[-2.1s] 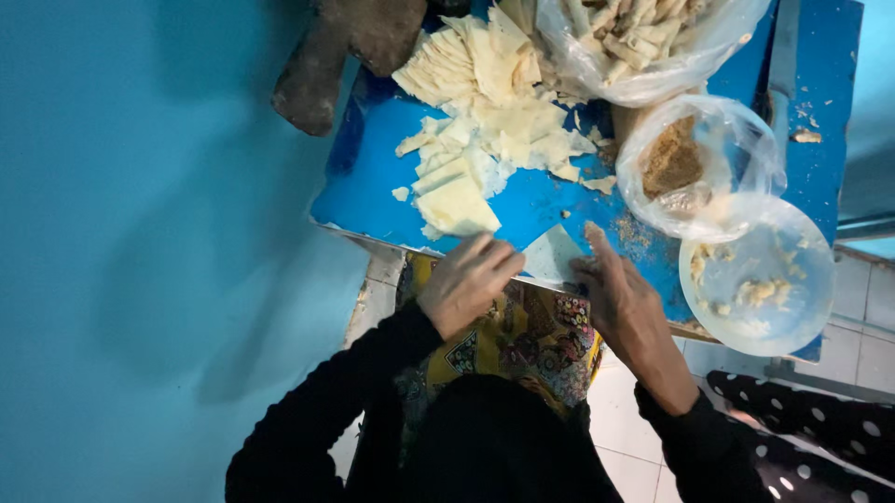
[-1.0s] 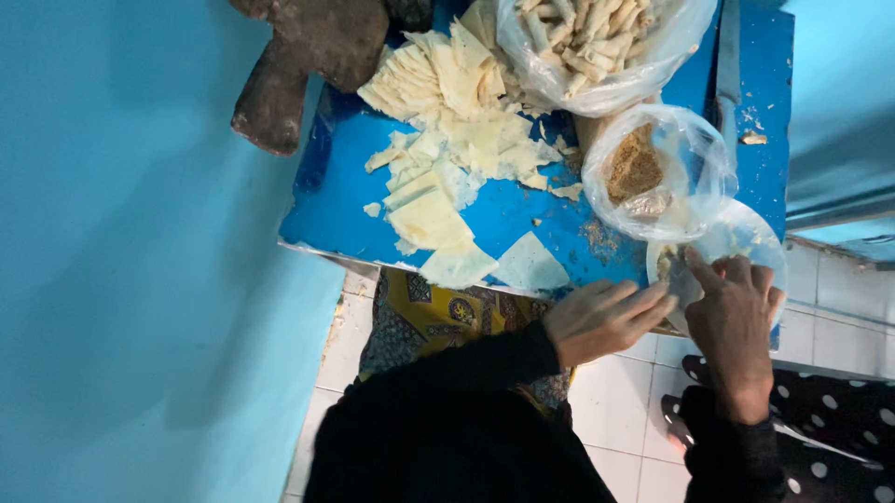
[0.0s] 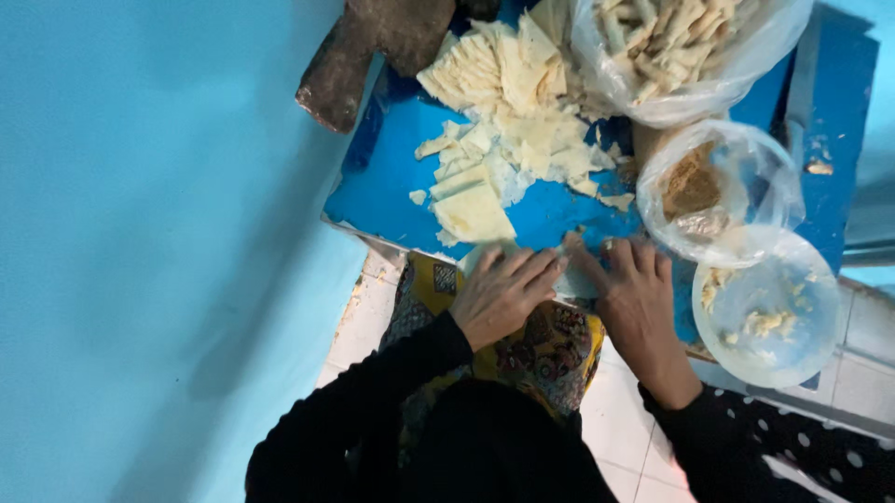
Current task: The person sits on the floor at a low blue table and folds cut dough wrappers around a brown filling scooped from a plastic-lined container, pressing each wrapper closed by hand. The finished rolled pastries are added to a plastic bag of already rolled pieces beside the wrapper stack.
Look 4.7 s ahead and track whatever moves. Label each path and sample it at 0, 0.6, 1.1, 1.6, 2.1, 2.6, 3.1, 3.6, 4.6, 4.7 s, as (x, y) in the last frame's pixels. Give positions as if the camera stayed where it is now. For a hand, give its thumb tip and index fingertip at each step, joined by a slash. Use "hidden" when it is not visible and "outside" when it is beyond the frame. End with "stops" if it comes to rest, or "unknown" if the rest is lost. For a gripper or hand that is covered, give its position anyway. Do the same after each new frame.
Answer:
left hand: (553, 296)/(559, 261) (542, 308)/(551, 277) (534, 316)/(563, 300) (535, 314)/(576, 304) (509, 293)/(535, 263) (532, 282)/(524, 277) (535, 290)/(539, 281) (533, 313)/(549, 302) (538, 281)/(540, 283) (550, 274)/(548, 279)
right hand: (600, 278)/(574, 238) (627, 319)/(593, 281) (593, 313)/(561, 274) (691, 273)/(665, 247) (670, 188)/(690, 162) (559, 290)/(563, 274) (595, 301)/(608, 283) (596, 306)/(599, 273) (572, 286)/(579, 247) (573, 282)/(581, 242)

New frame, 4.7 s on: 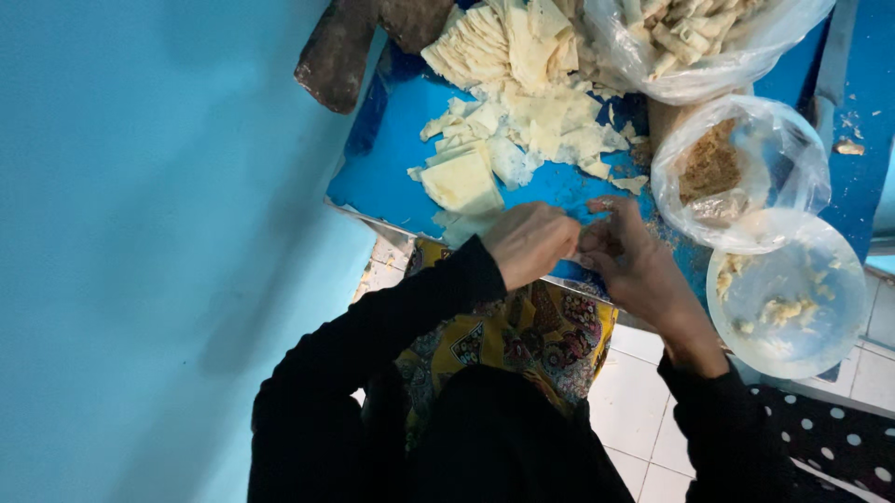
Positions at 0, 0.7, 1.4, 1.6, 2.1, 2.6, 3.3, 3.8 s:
translucent plastic paste bowl: (785, 292) (785, 292) (785, 292) (785, 292) (785, 292) (768, 263) stops
thin triangular dough wrapper: (579, 245) (583, 260) (662, 137) hidden hidden hidden hidden hidden
thin triangular dough wrapper: (468, 228) (468, 228) (490, 238) (493, 238) (561, 231) stops
left hand: (563, 245)/(562, 250) (562, 262)/(565, 247) (495, 267)/(486, 248) (490, 264)/(485, 253) (563, 255)/(556, 242) (695, 313)/(712, 302) (539, 258)/(535, 234) (549, 207)/(538, 178)
right hand: (588, 251)/(597, 209) (598, 266)/(602, 232) (663, 160)/(687, 126) (686, 114)/(725, 58) (731, 277)/(718, 248) (785, 320)/(760, 293) (574, 247)/(579, 217) (580, 224)/(610, 197)

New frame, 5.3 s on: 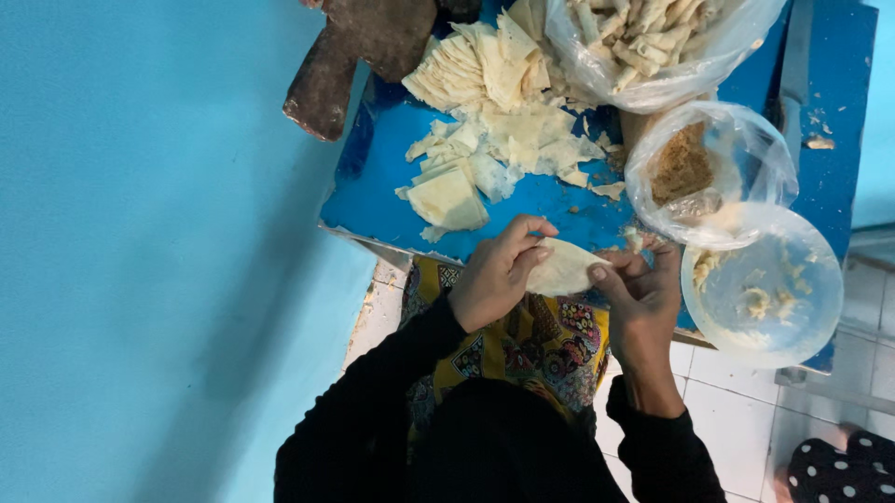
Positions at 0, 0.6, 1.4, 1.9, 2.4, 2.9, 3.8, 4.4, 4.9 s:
thin triangular dough wrapper: (562, 268) (553, 239) (564, 249) (590, 250) (537, 250) (528, 257) stops
thin torn dough wrapper: hidden hidden hidden (548, 251) (471, 204) stops
left hand: (548, 248)/(550, 227) (540, 247)/(560, 248) (564, 264)/(570, 257) (544, 252)/(537, 253) (477, 243)/(501, 214) (514, 280)/(515, 270) (508, 282)/(513, 269) (507, 285)/(507, 268) (507, 272)/(496, 268)
right hand: (598, 269)/(634, 242) (574, 269)/(614, 242) (579, 272)/(619, 244) (619, 250)/(656, 229) (543, 272)/(558, 240) (577, 265)/(537, 232) (623, 261)/(597, 232) (642, 176)/(661, 152) (530, 273)/(532, 251)

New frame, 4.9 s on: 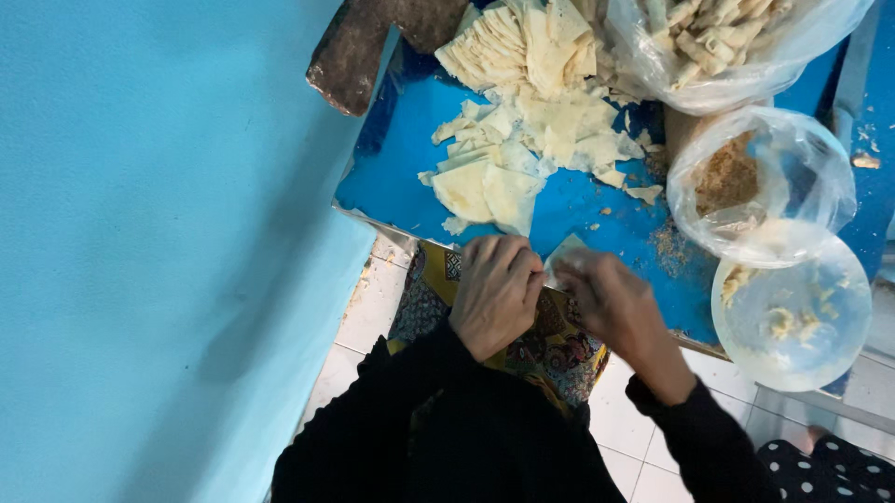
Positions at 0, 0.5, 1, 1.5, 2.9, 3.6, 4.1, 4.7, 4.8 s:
thin triangular dough wrapper: (565, 260) (577, 270) (571, 267) (573, 252) (575, 256) (558, 241) hidden hidden hidden
thin torn dough wrapper: (512, 198) (512, 198) (512, 198) (512, 198) (512, 198) (516, 202) (544, 202) (564, 253) (566, 237)
left hand: (544, 276)/(533, 271) (554, 283)/(546, 279) (558, 298)/(562, 280) (556, 278)/(566, 266) (552, 277)/(554, 253) (498, 196)/(499, 197) (527, 206)/(521, 204) (588, 292)/(576, 225) (577, 256)/(573, 213)
right hand: (568, 279)/(576, 256) (611, 271)/(622, 247) (605, 277)/(617, 247) (587, 273)/(583, 228) (596, 274)/(593, 246) (578, 245)/(581, 221) (589, 226)/(673, 161) (612, 253)/(636, 197) (631, 248)/(665, 193)

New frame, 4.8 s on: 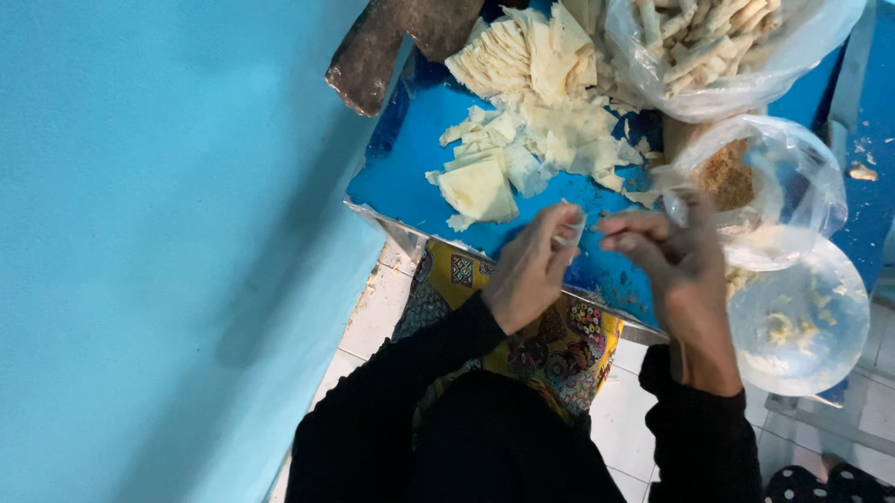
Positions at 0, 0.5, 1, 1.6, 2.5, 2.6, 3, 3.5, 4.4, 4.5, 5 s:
thin torn dough wrapper: (569, 231) (570, 233) (572, 237) (583, 256) (515, 122) hidden hidden hidden hidden hidden hidden
stack of triangular dough wrappers: (477, 189) (477, 189) (477, 189) (477, 189) (477, 189) (477, 189) (484, 198) (485, 185) (496, 178) stops
thin triangular dough wrapper: hidden hidden hidden hidden hidden hidden hidden hidden (571, 147) (631, 151) (575, 260)
left hand: (579, 250)/(575, 207) (538, 247)/(550, 238) (543, 260)/(558, 244) (543, 290)/(565, 270) (505, 135)/(511, 119) (487, 177)/(465, 147) (482, 206)/(472, 177) (444, 169)/(445, 146) (480, 199)/(482, 187) (486, 202)/(487, 188) (548, 279)/(553, 265)
right hand: (634, 241)/(668, 187) (586, 252)/(604, 192) (582, 244)/(618, 192) (648, 264)/(622, 233) (651, 188)/(655, 172) (648, 203)/(654, 181) (570, 213)/(589, 166) (515, 167)/(540, 83) (599, 140)/(626, 106) (639, 190)/(676, 147) (634, 260)/(600, 218)

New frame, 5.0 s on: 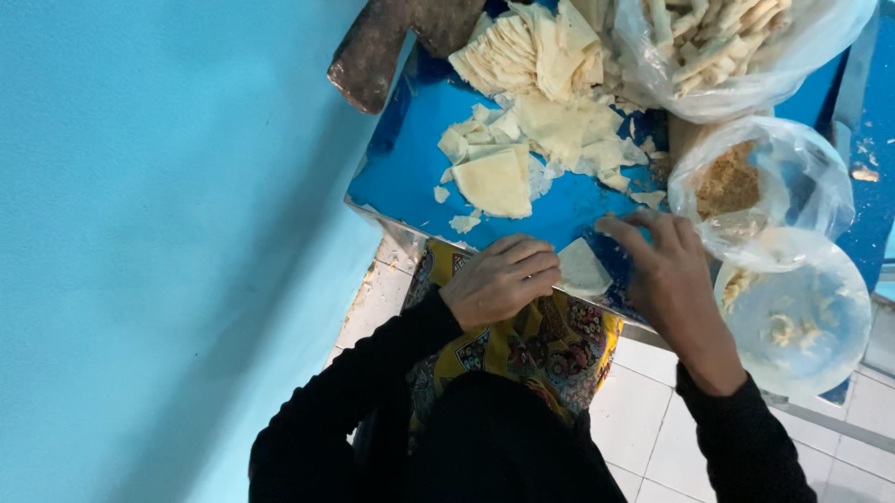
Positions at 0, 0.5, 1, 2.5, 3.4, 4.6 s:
left hand: (551, 287)/(557, 273) (551, 290)/(551, 278) (550, 290)/(546, 281) (553, 285)/(548, 278) (562, 297)/(569, 281) (567, 266)/(570, 255)
right hand: (641, 269)/(607, 225) (596, 281)/(576, 245) (610, 270)/(601, 243) (604, 287)/(604, 266) (600, 283)/(611, 251) (596, 271)/(601, 235)

